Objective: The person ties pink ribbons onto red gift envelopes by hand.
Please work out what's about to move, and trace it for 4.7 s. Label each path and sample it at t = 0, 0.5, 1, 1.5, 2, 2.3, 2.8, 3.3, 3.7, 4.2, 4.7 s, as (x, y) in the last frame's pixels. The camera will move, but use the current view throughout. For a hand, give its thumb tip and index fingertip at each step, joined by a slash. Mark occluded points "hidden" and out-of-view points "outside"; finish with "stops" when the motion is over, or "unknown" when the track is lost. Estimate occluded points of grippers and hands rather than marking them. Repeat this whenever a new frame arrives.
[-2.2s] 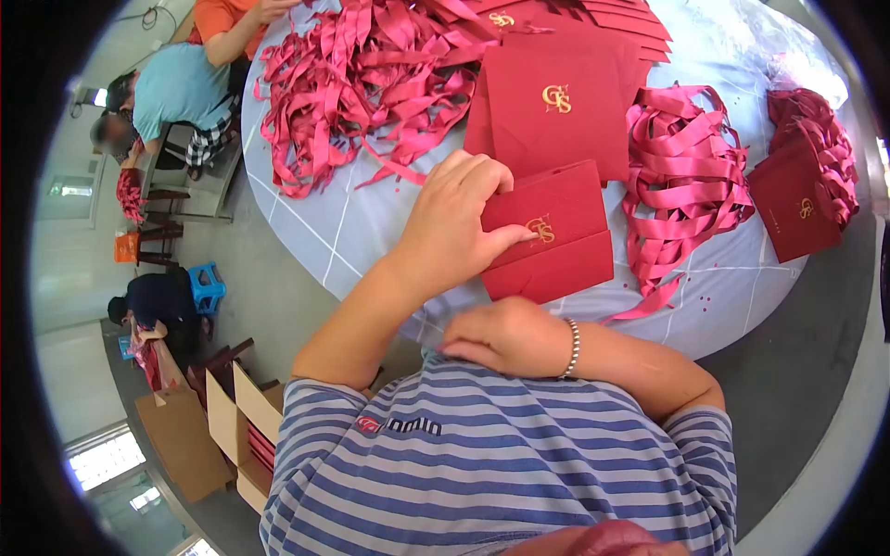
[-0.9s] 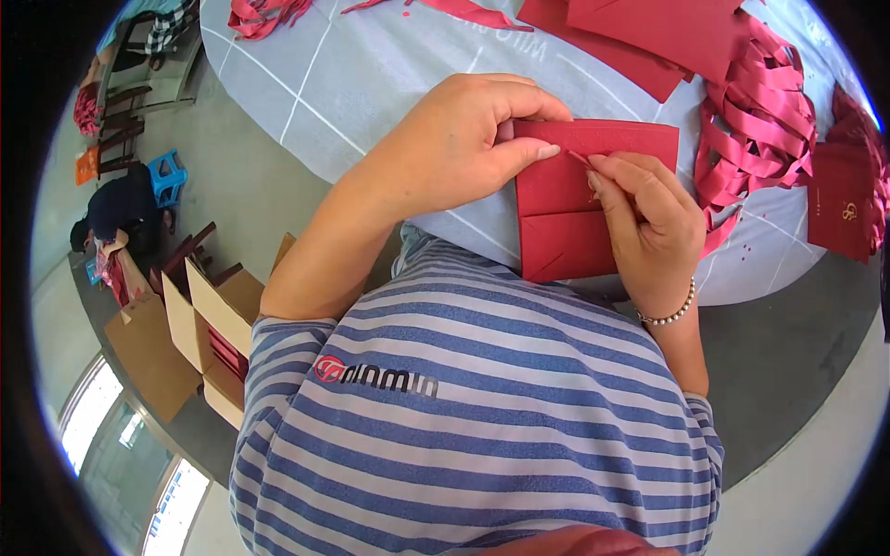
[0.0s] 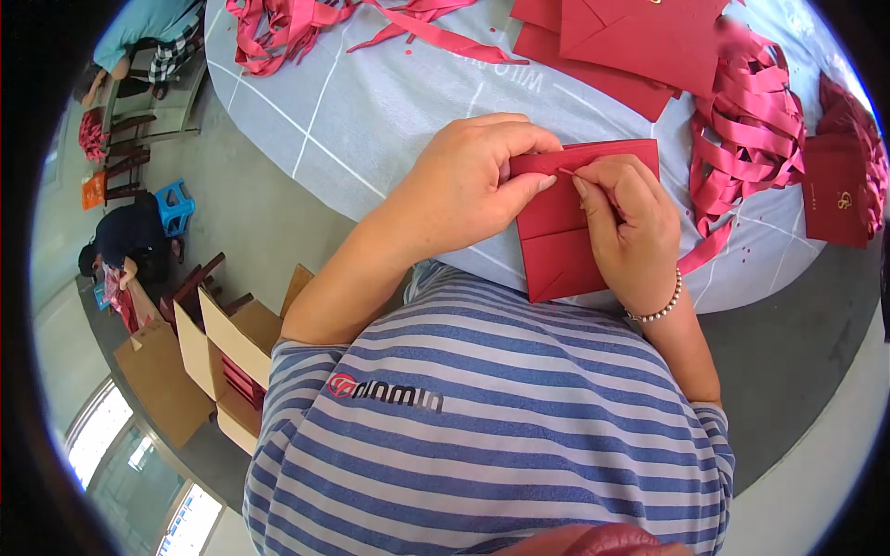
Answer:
red paper gift bag with gold logo: (584, 220) (571, 221) (570, 236) (585, 256) (586, 248) (574, 229) (584, 241) (580, 242) (580, 240) (583, 238) (587, 237)
pink satin ribbon: (702, 252) (699, 250) (600, 206) (610, 277) (599, 224) (604, 197) (665, 239) (665, 271) (615, 282) (608, 275) (605, 270)
left hand: (544, 182)/(555, 150) (536, 182)/(553, 154) (542, 190)/(569, 176) (552, 220)/(573, 211) (529, 212)/(563, 170) (514, 141)/(527, 114) (570, 212)/(589, 153) (572, 232)/(592, 166) (598, 198)/(593, 167) (598, 195)/(593, 171) (594, 192)/(598, 174)
right hand: (583, 184)/(587, 178) (565, 204)/(568, 175) (586, 207)/(600, 186) (591, 228)/(599, 203) (642, 62)/(635, 56) (695, 203)/(700, 207) (706, 243)/(715, 233) (714, 238)/(718, 233) (645, 213)/(649, 190) (625, 205)/(636, 200) (621, 196)/(632, 193)

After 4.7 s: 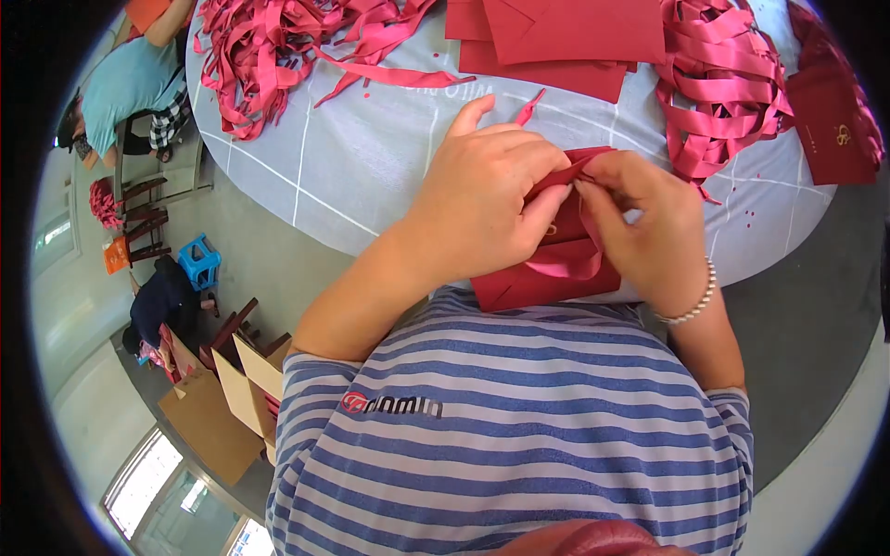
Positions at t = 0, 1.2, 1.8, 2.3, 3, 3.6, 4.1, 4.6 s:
red paper gift bag with gold logo: (553, 236) (587, 252) (604, 257) (608, 233) (600, 193) (560, 230) (548, 228) (540, 232)
pink satin ribbon: (573, 267) (595, 175) (571, 107) (527, 113) (551, 82) (566, 102) (545, 105) (542, 103)
pink satin ribbon: hidden hidden hidden hidden (738, 170) (599, 160) (625, 165) (631, 148)
left hand: (557, 190)/(556, 171) (565, 231)/(577, 215) (582, 240)/(590, 224) (482, 121)/(507, 120) (536, 184)/(534, 125) (522, 196)/(542, 150) (515, 200)/(527, 154) (515, 199)/(537, 157)
right hand: (585, 187)/(595, 181) (571, 95)/(557, 102) (568, 43)/(574, 66) (754, 147)/(754, 139) (752, 208)/(751, 193) (580, 192)/(585, 177) (553, 206)/(559, 192) (545, 186)/(548, 181)

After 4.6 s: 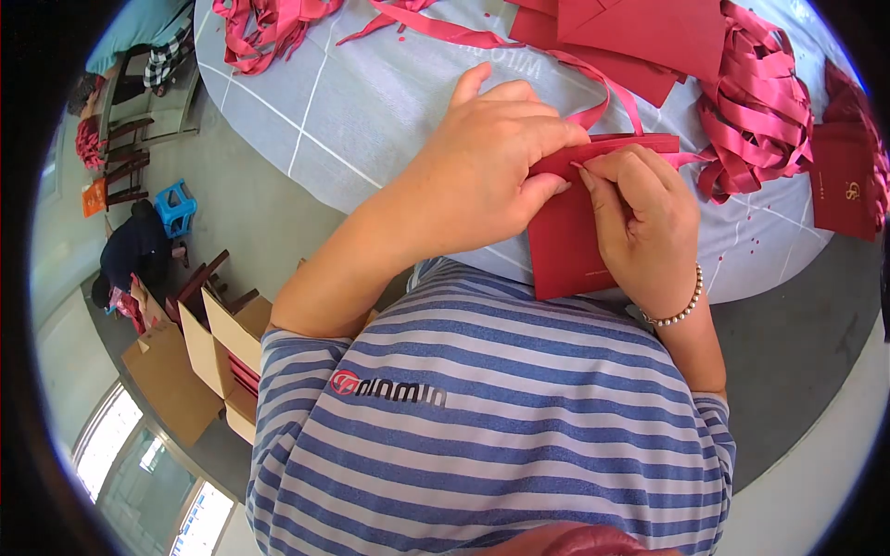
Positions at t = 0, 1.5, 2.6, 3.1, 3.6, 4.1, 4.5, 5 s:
red paper gift bag with gold logo: (577, 222) (623, 241) (582, 211) (578, 218) (571, 221) (573, 231) (573, 228) (605, 241)
pink satin ribbon: (609, 92) (629, 105) (590, 68) (587, 77) (582, 80) (585, 81) (584, 84) (599, 112)
pink satin ribbon: (681, 158) (621, 149) (607, 241) (640, 210) (597, 250) (581, 256) (594, 252) (623, 258)
left hand: (551, 182)/(585, 145) (583, 206)/(641, 175) (587, 123)/(603, 103) (574, 205)/(607, 129) (588, 171)/(583, 134) (586, 177)/(597, 152) (577, 179)/(593, 155) (592, 215)/(609, 211)
right hand: (587, 176)/(592, 171) (625, 183)/(624, 185) (670, 262)/(669, 239) (700, 183)/(701, 160) (625, 185)/(632, 170) (612, 178)/(622, 173) (617, 195)/(627, 182) (655, 188)/(666, 186)

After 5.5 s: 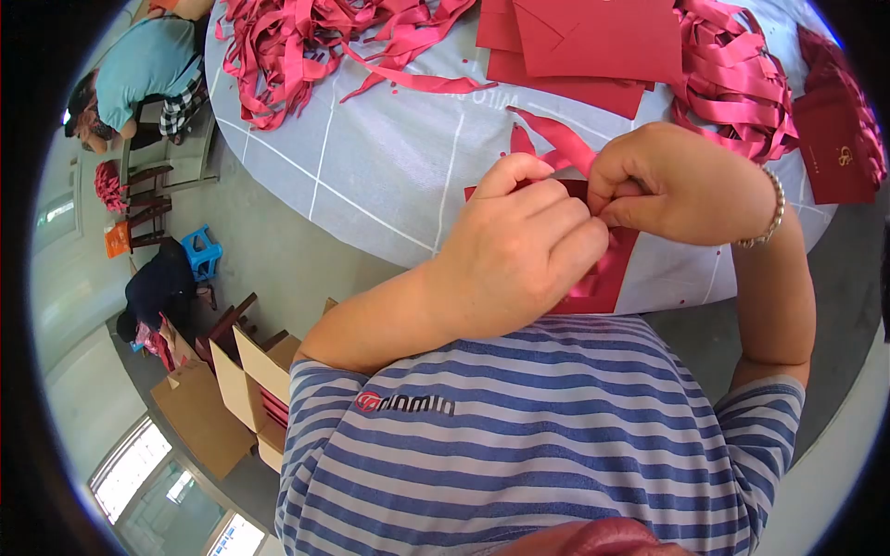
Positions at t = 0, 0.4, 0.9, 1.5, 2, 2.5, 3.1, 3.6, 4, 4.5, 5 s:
red paper gift bag with gold logo: (591, 261) (584, 258) (599, 257) (593, 262) (566, 253) (789, 165) (827, 160) (833, 168) stops
red paper gift bag with gold logo: (599, 33) (599, 33) (599, 33) (599, 33) (599, 33) (599, 33) (599, 33) outside (614, 63) (607, 164) (597, 190)
pink satin ribbon: (559, 136) (556, 145) (568, 156) (550, 167) (566, 130) (807, 93) hidden hidden hidden hidden hidden
pink satin ribbon: (598, 267) (588, 256) (611, 182) (597, 203) (571, 204) (802, 149) hidden hidden hidden hidden hidden
left hand: (573, 245)/(590, 233) (570, 234)/(575, 224) (573, 258)/(586, 250) (581, 252)/(597, 241) (565, 212)/(566, 200) (668, 199)/(708, 119) (612, 151)/(629, 115) (597, 26)/outside (594, 46)/outside (559, 158)/(576, 81) (551, 185)/(576, 107)
right hand: (613, 221)/(613, 217) (596, 190)/(610, 195) (617, 107)/(613, 126) (553, 158)/(527, 162) (571, 84)/(560, 61) (804, 233)/(805, 225) (831, 205)/(841, 224) (762, 188)/(764, 182) (753, 185)/(759, 181) (706, 198)/(715, 186) (678, 193)/(695, 184)

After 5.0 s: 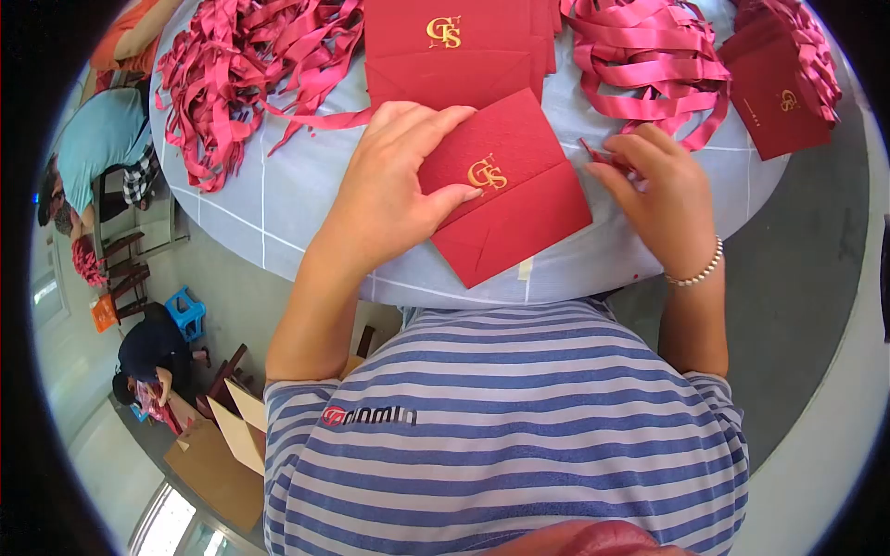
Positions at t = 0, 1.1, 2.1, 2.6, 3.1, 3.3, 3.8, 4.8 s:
red paper gift bag with gold logo: (501, 188) (504, 236) (494, 242) (487, 242) (492, 243) (508, 241) (514, 243) (508, 222)
pink satin ribbon: (612, 160) (652, 150) (621, 185) (607, 180) (598, 175) (493, 228) (520, 229) (550, 175)
left hand: (463, 192)/(468, 111) (456, 232)/(440, 196) (453, 217)/(442, 196) (442, 217)/(444, 199) (454, 221)/(449, 196) (453, 233)/(447, 217) (453, 224)/(448, 206) (489, 161)/(474, 132)
right hand: (599, 168)/(616, 154) (535, 179)/(542, 166) (473, 205)/(472, 195) (469, 204)/(471, 197) (479, 221)/(474, 204) (481, 193)/(484, 172) (464, 188)/(476, 184) (615, 193)/(626, 212)

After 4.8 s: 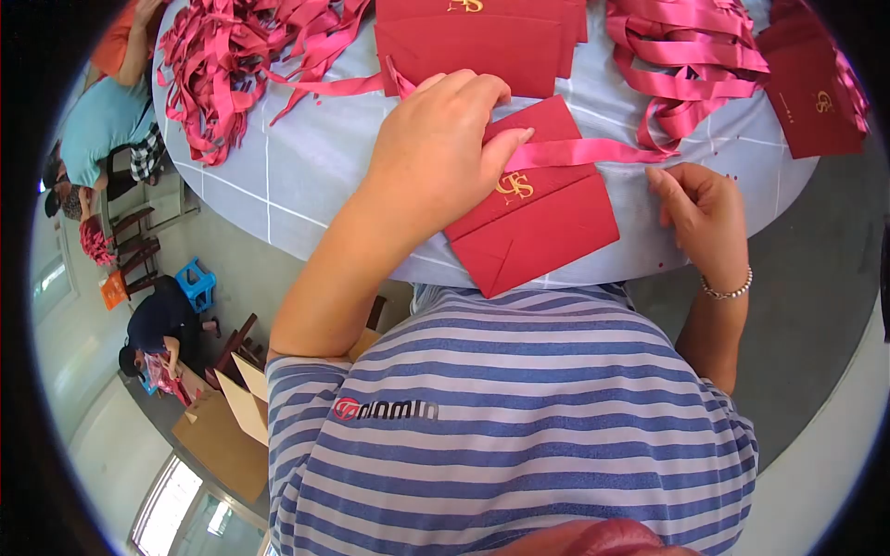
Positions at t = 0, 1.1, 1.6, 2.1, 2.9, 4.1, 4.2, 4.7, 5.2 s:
red paper gift bag with gold logo: (528, 199) (508, 220) (506, 224) (515, 232) (527, 229) (487, 242) (488, 245) (551, 260) (540, 248)
pink satin ribbon: (577, 152) (553, 219) (547, 246) (536, 214) (554, 227) (510, 229) (526, 199) (540, 200) (536, 169)
left hand: (511, 132)/(495, 100) (506, 147)/(492, 154) (506, 177)/(497, 155) (511, 184)/(507, 165) (505, 202)/(502, 182) (471, 201)/(481, 185) (487, 221)/(491, 182) (536, 306)/(529, 260) (538, 298)/(525, 248)
right hand: (645, 176)/(654, 197) (678, 180)/(655, 162) (545, 179)/(552, 169) (550, 185)/(550, 180) (542, 150)/(552, 122) (535, 92)/(503, 100) (548, 86)/(514, 92) (490, 101)/(474, 164) (474, 74)/(521, 79)

